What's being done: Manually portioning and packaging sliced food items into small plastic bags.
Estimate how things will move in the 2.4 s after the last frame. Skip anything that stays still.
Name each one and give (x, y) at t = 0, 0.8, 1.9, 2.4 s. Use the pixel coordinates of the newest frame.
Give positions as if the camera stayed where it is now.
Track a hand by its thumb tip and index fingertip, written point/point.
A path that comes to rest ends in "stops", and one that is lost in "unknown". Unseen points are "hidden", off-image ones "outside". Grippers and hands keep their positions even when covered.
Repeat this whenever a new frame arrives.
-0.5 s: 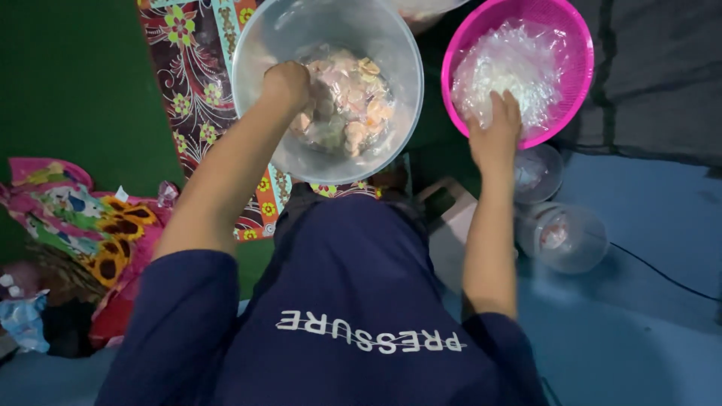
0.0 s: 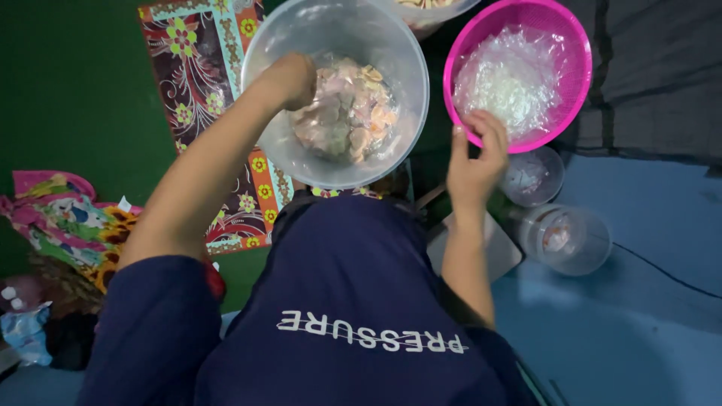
small clear plastic bag: (467, 121) (337, 133) (337, 120) (355, 120)
left hand: (303, 89)/(306, 92) (328, 145)/(322, 142) (330, 138)/(325, 101) (354, 135)/(355, 103)
right hand: (459, 125)/(461, 117) (352, 137)/(354, 136) (359, 129)/(365, 118) (375, 125)/(381, 109)

